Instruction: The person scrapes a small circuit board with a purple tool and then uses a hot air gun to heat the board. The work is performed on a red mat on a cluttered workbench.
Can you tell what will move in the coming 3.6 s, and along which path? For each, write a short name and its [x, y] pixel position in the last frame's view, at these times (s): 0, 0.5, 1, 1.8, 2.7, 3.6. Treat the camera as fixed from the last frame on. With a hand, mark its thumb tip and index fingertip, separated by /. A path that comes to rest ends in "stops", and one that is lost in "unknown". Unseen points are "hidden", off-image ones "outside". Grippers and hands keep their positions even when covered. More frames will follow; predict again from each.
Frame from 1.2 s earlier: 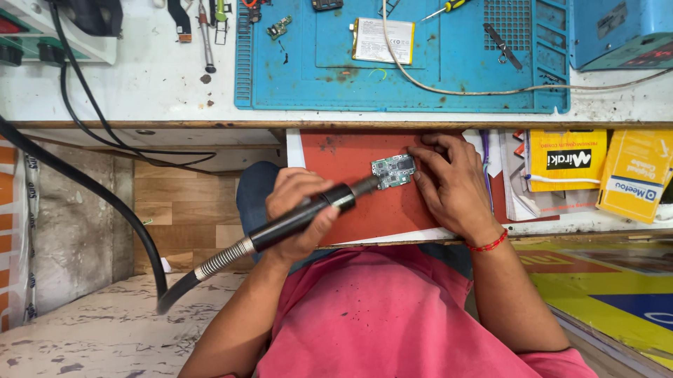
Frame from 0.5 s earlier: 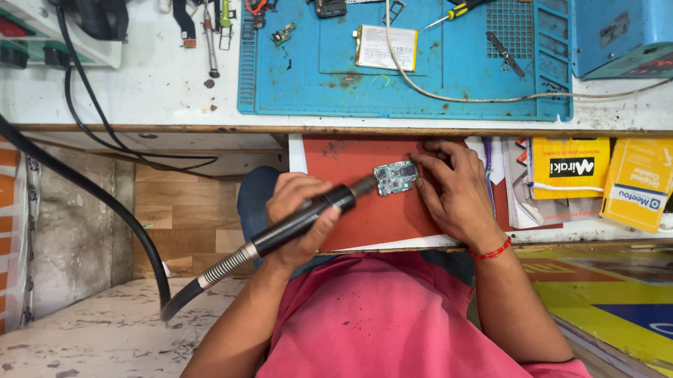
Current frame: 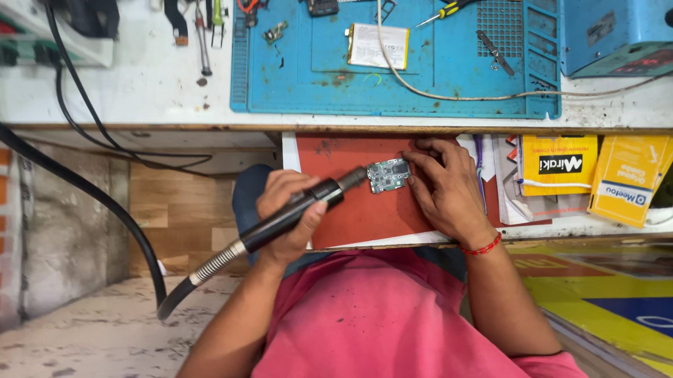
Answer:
black hot air gun wand with hose: [292, 213] [293, 217] [296, 214] [317, 216] [308, 218] [319, 226]
left hand: [331, 207]/[319, 185] [334, 210]/[323, 187] [336, 209]/[326, 186] [356, 213]/[344, 187] [346, 211]/[334, 187] [355, 221]/[343, 195]

